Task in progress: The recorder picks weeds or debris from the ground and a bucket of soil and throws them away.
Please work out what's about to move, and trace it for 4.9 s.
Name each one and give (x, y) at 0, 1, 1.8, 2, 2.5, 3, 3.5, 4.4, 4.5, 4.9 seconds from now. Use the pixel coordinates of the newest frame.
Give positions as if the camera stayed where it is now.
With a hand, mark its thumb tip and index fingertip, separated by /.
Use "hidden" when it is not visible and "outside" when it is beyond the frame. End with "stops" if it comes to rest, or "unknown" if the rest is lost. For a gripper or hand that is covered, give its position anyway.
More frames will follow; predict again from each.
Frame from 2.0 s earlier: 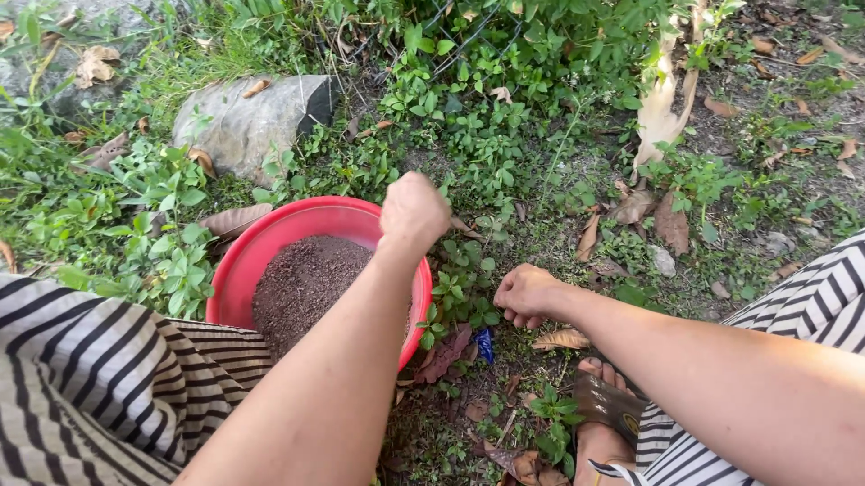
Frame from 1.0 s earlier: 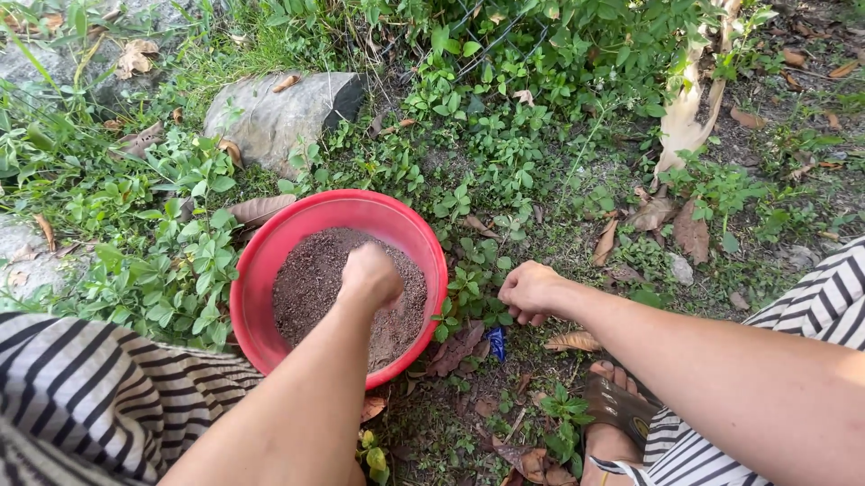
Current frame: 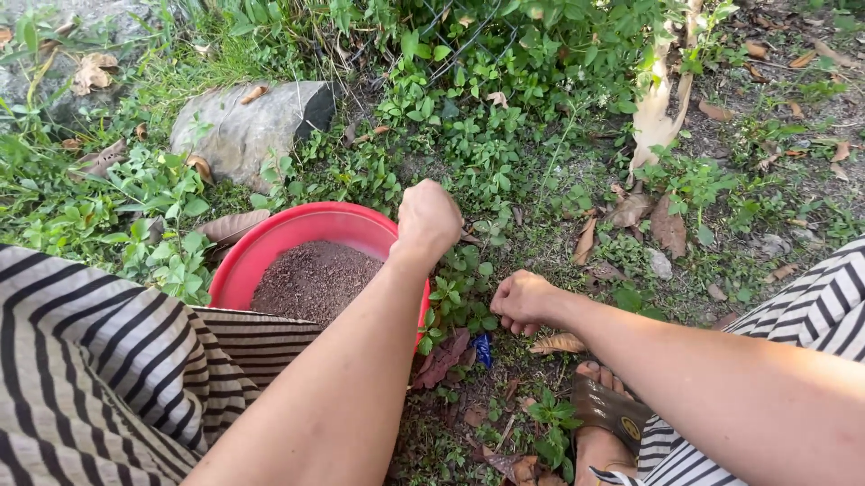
left hand: (447, 213)/(447, 215) (478, 242)/(466, 231) (471, 212)/(467, 210) (458, 228)/(449, 223) (425, 228)/(412, 224) (357, 255)/(342, 257) (369, 251)/(363, 249) (427, 283)/(395, 277) (435, 298)/(400, 283) (427, 316)/(409, 300)
right hand: (494, 304)/(496, 312) (493, 302)/(497, 308) (497, 304)/(496, 313) (496, 302)/(496, 309) (479, 243)/(475, 250) (377, 338)/(378, 333) (346, 331)/(356, 330) (447, 217)/(448, 218) (478, 203)/(474, 207) (453, 190)/(453, 193)

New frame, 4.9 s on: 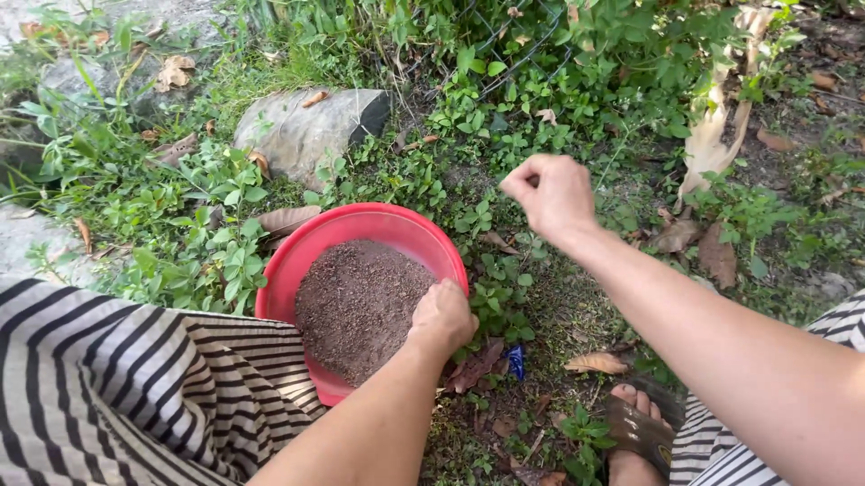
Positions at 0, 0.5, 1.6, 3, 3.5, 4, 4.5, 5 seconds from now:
left hand: (468, 317)/(450, 300) (470, 321)/(452, 312) (469, 327)/(449, 313) (416, 269)/(411, 287) (343, 296)/(345, 303) (334, 297)/(335, 304) (336, 288)/(338, 296) (371, 277)/(371, 282)
right hand: (505, 194)/(505, 197) (565, 174)/(565, 182) (519, 182)/(525, 189) (575, 190)/(563, 194) (412, 230)/(401, 227) (399, 324)/(402, 327) (386, 313)/(389, 313) (560, 182)/(562, 178)

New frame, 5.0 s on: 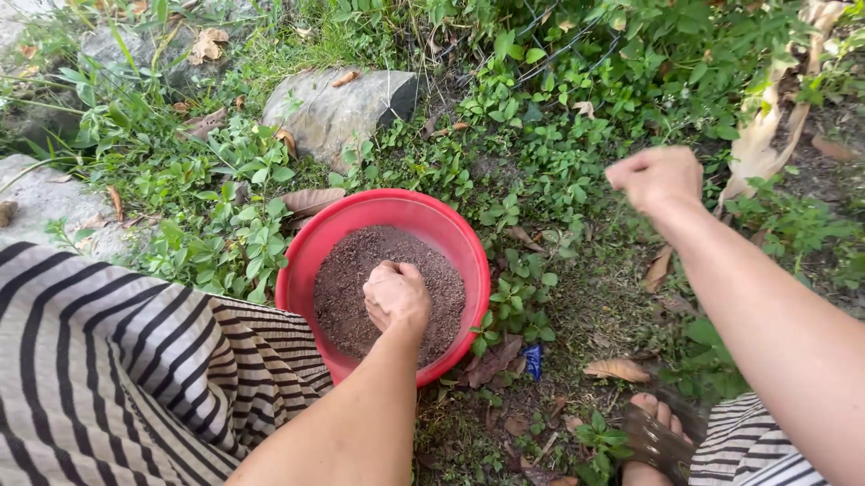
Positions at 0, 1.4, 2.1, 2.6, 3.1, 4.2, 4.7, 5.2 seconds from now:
left hand: (403, 264)/(402, 269) (442, 269)/(444, 272) (427, 270)/(424, 276) (435, 273)/(435, 273) (435, 278)/(435, 282) (434, 280)/(432, 283) (428, 281)/(425, 281) (385, 297)/(379, 299)
right hand: (608, 179)/(610, 176) (649, 157)/(645, 151) (591, 192)/(585, 191) (702, 174)/(689, 172) (574, 214)/(572, 217) (618, 191)/(619, 196) (538, 225)/(533, 223) (439, 323)/(440, 321)

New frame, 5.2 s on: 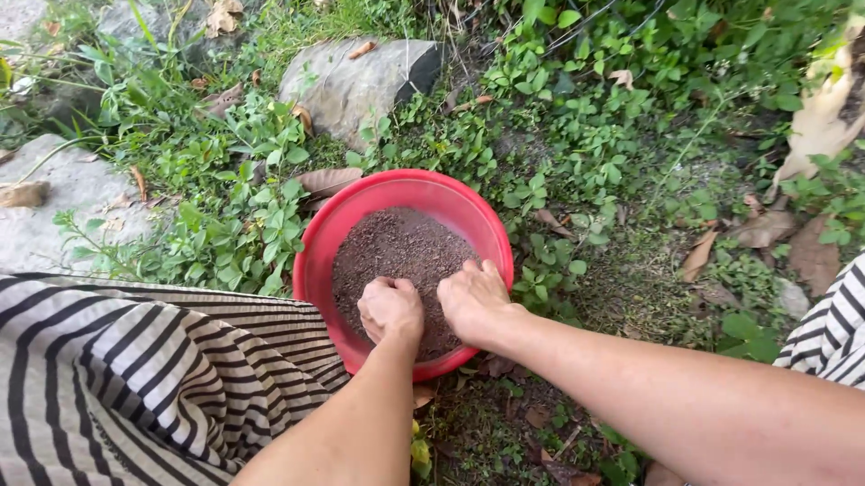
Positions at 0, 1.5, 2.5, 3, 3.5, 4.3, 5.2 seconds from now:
left hand: (399, 281)/(393, 283) (439, 261)/(440, 266) (444, 265)/(442, 267) (446, 264)/(443, 269) (443, 266)/(439, 266) (440, 263)/(437, 268) (454, 272)/(449, 275)
right hand: (453, 309)/(455, 308) (611, 162)/(613, 161) (777, 136)/(761, 126) (717, 167)/(712, 161) (612, 162)/(608, 163) (604, 169)/(599, 182) (764, 164)/(777, 149)

